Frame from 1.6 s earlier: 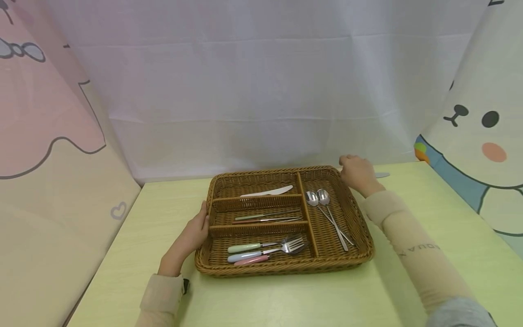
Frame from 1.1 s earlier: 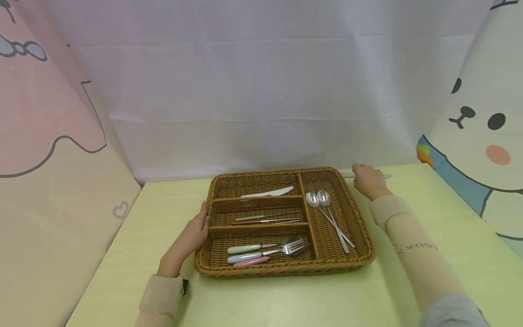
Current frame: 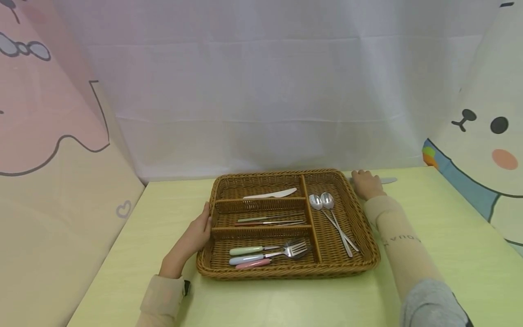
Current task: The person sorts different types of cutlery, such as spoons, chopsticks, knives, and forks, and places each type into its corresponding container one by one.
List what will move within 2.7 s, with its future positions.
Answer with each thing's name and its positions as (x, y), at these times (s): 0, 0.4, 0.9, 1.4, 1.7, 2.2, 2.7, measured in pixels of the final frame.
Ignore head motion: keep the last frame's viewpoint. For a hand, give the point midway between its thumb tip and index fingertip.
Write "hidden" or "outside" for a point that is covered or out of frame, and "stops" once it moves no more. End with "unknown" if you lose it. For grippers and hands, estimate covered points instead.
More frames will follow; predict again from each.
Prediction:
gray plastic knife: (372, 180) (372, 182) (376, 189) (379, 186) (382, 181) (375, 171) (348, 165)
right hand: (353, 179) (355, 181) (355, 183) (361, 180) (363, 176) (355, 170) (331, 167)

